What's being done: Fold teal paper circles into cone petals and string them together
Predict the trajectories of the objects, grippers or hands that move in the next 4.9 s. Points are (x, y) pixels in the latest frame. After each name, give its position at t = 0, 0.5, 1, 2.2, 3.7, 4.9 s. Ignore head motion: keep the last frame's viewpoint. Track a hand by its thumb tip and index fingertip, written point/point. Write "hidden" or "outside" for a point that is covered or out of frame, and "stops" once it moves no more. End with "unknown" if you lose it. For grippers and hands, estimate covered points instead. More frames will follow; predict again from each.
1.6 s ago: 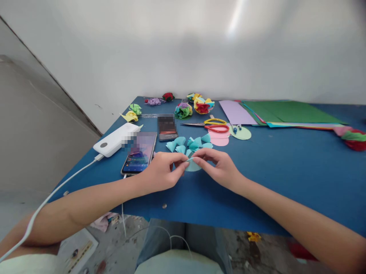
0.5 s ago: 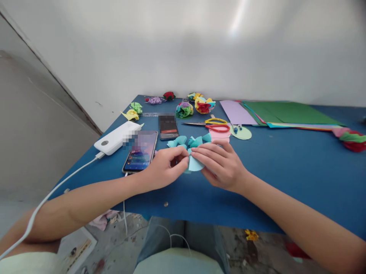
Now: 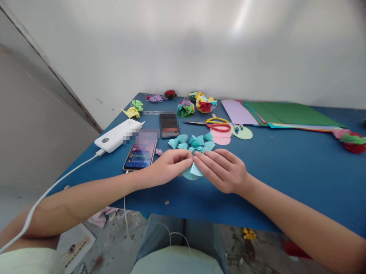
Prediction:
folded teal paper circle: (193, 170) (191, 164) (198, 156) (194, 166) (180, 244) (196, 161)
left hand: (196, 160)/(190, 168) (196, 155)/(190, 164) (186, 155)/(193, 150) (190, 164)/(190, 167) (174, 243)/(162, 237) (199, 160)/(194, 172)
right hand: (202, 170)/(192, 165) (198, 167)/(193, 158) (206, 160)/(196, 147) (195, 161)/(195, 162) (171, 171)/(162, 163) (201, 156)/(199, 160)

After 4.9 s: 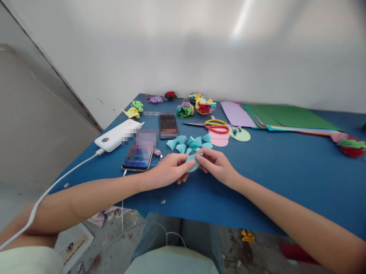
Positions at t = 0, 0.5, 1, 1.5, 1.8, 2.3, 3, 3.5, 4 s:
folded teal paper circle: (193, 162) (198, 161) (202, 156) (201, 158) (201, 164) (191, 169) (193, 166) stops
left hand: (196, 161)/(191, 173) (200, 157)/(193, 167) (195, 158)/(190, 166) (196, 161)/(189, 167) (197, 165)/(193, 168) (190, 155)/(187, 161) (194, 161)/(198, 162) stops
right hand: (197, 157)/(196, 161) (203, 152)/(211, 164) (208, 149)/(213, 161) (208, 156)/(213, 166) (209, 162)/(216, 172) (205, 179)/(203, 177) (201, 173)/(198, 168) (204, 163)/(201, 161) (203, 161)/(200, 159)

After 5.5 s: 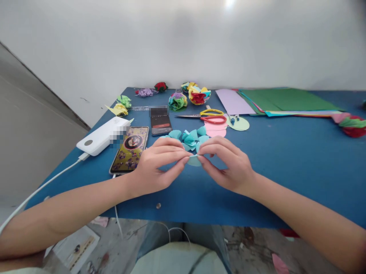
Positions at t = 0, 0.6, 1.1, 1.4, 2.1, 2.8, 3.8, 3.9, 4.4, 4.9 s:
left hand: (186, 161)/(195, 160) (189, 164)/(197, 163) (188, 161)/(196, 162) (188, 162)/(196, 161) (190, 164)/(194, 163) (190, 161)/(184, 178) (188, 160)/(185, 159) (188, 159)/(186, 160) (184, 151)/(178, 157) (188, 160)/(189, 160)
right hand: (203, 161)/(199, 158) (201, 162)/(197, 160) (204, 156)/(201, 157) (201, 158)/(199, 157) (198, 162)/(207, 171) (194, 165)/(198, 174) (195, 159)/(205, 170) (196, 160)/(205, 171) (208, 165)/(191, 165) (200, 170)/(194, 169)

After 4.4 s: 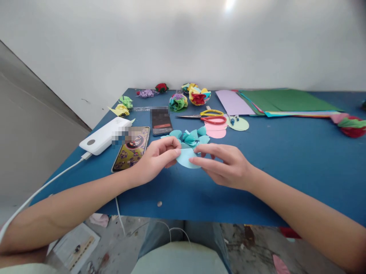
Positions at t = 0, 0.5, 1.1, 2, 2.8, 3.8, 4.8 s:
folded teal paper circle: (188, 158) (189, 164) (197, 166) (194, 168) (194, 151) (198, 162) (196, 161)
left hand: (185, 150)/(179, 156) (189, 158)/(189, 159) (190, 163)/(196, 158) (187, 163)/(190, 162) (185, 153)/(183, 164) (188, 167)/(188, 173) (188, 166)/(188, 172)
right hand: (208, 164)/(192, 164) (201, 168)/(194, 167) (198, 160)/(197, 158) (198, 163)/(196, 162) (199, 154)/(194, 145) (197, 160)/(194, 160) (196, 161)/(195, 162)

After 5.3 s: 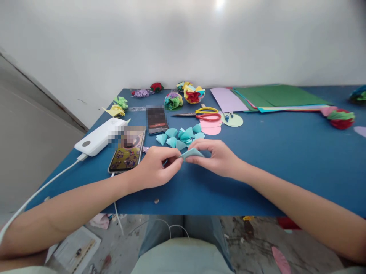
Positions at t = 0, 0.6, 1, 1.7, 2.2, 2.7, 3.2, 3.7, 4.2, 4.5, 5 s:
folded teal paper circle: (192, 154) (193, 161) (190, 165) (190, 164) (185, 162) (187, 161) (189, 163) (188, 154) (188, 159) (186, 164) (186, 163)
left hand: (183, 161)/(180, 168) (188, 166)/(181, 175) (187, 165)/(178, 176) (188, 161)/(182, 175) (190, 163)/(189, 170) (188, 158)/(188, 167) (185, 159)/(184, 168) (182, 151)/(179, 154) (183, 153)/(177, 161) (185, 157)/(184, 160) (185, 159)/(190, 161)
right hand: (187, 159)/(187, 160) (187, 165)/(190, 168) (190, 158)/(189, 162) (190, 156)/(206, 164) (191, 159)/(197, 167) (191, 157)/(202, 168) (190, 155)/(190, 159) (194, 149)/(194, 151) (200, 155)/(187, 153) (195, 164)/(189, 164) (192, 161)/(191, 157)

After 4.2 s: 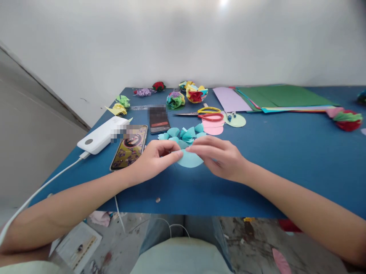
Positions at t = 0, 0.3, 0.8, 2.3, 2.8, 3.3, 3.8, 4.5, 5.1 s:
folded teal paper circle: (190, 158) (188, 163) (188, 163) (189, 163) (190, 166) (191, 170) (195, 173) (191, 166) (189, 159)
left hand: (185, 153)/(179, 160) (187, 157)/(186, 159) (187, 159)/(192, 160) (187, 162)/(180, 170) (186, 160)/(178, 170) (188, 162)/(180, 172) (191, 168)/(185, 181) (188, 165)/(184, 177) (190, 166)/(189, 175)
right hand: (202, 155)/(189, 152) (197, 164)/(191, 164) (194, 161)/(193, 157) (193, 159)/(193, 162) (192, 160)/(195, 162) (191, 161)/(194, 164) (191, 165)/(192, 166) (189, 160)/(189, 166) (189, 162)/(193, 169)

